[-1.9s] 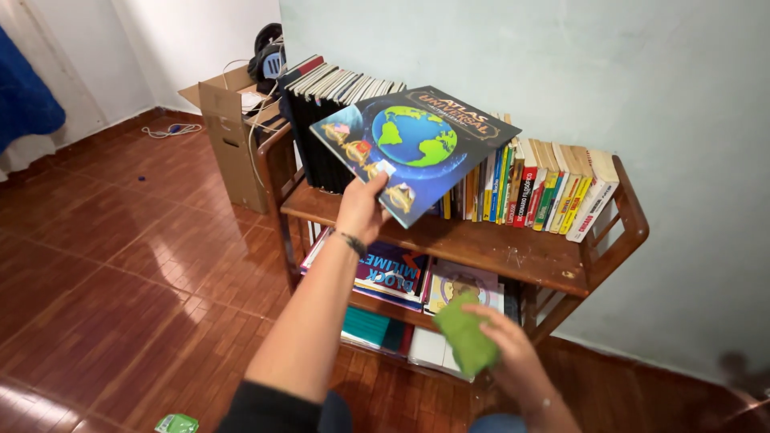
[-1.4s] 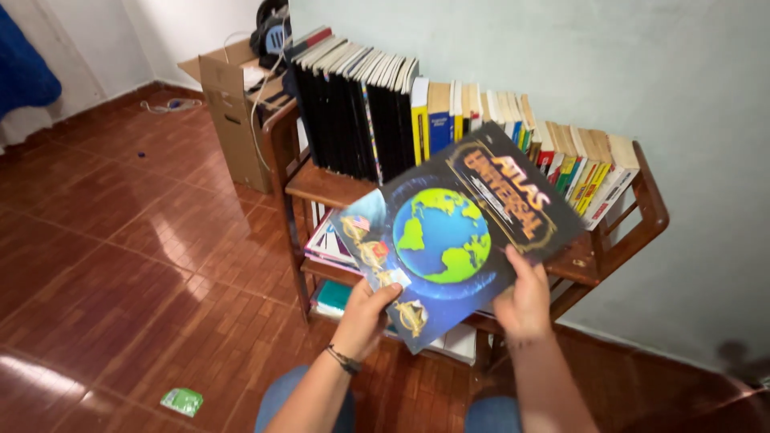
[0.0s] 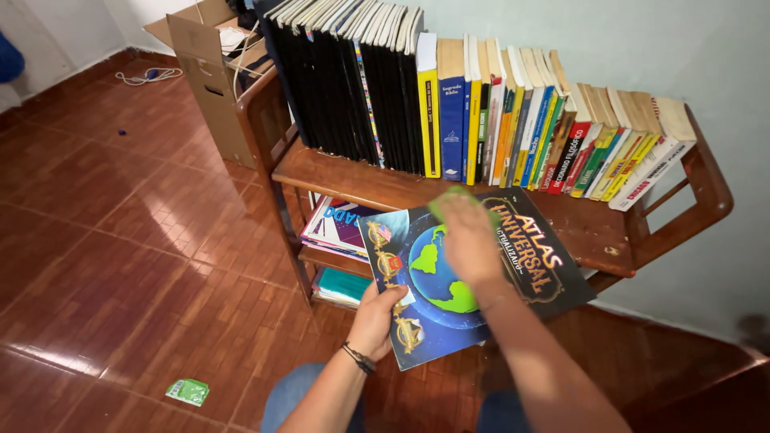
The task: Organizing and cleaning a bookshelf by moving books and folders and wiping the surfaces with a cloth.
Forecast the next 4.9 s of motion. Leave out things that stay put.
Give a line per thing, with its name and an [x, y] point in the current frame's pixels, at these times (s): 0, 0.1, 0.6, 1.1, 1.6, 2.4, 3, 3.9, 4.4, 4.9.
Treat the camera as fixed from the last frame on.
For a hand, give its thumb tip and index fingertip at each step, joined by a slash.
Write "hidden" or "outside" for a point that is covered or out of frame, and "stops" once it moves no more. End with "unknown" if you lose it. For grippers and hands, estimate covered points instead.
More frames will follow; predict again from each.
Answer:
Atlas Universal book with globe cover: [469, 272] [470, 270] [460, 265] [459, 272] [456, 249] [449, 253] stops
green cleaning cloth: [455, 207] [425, 206] [494, 198] [515, 217] [535, 223] [532, 214] [531, 199] stops
left hand: [404, 288]/[410, 274] [403, 287]/[411, 274] [399, 284]/[402, 270] [388, 281]/[391, 267] [501, 231]/[495, 192] [524, 248]/[508, 195] stops
right hand: [454, 229]/[445, 198] [424, 241]/[405, 210] [507, 215]/[493, 191] [529, 237]/[519, 210] [537, 239]/[535, 214] [530, 213]/[526, 205] [526, 206]/[535, 195] [526, 205]/[534, 188] stops

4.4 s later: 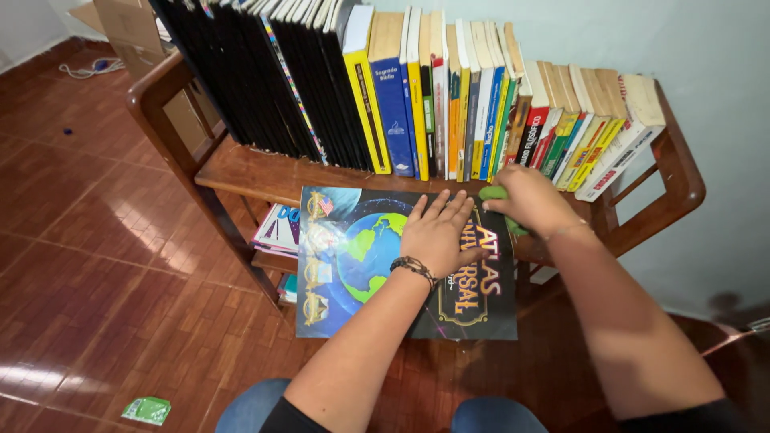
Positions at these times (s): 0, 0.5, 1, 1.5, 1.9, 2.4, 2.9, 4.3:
green cleaning cloth: [497, 197] [500, 197] [501, 197] [499, 196] [498, 196] [499, 198] [499, 200] [509, 248]
right hand: [486, 206]/[496, 187] [488, 206]/[497, 187] [490, 204]/[497, 186] [489, 207]/[498, 187] [489, 206]/[498, 186] [492, 205]/[499, 186] [491, 209]/[500, 190] [507, 280]/[495, 260]

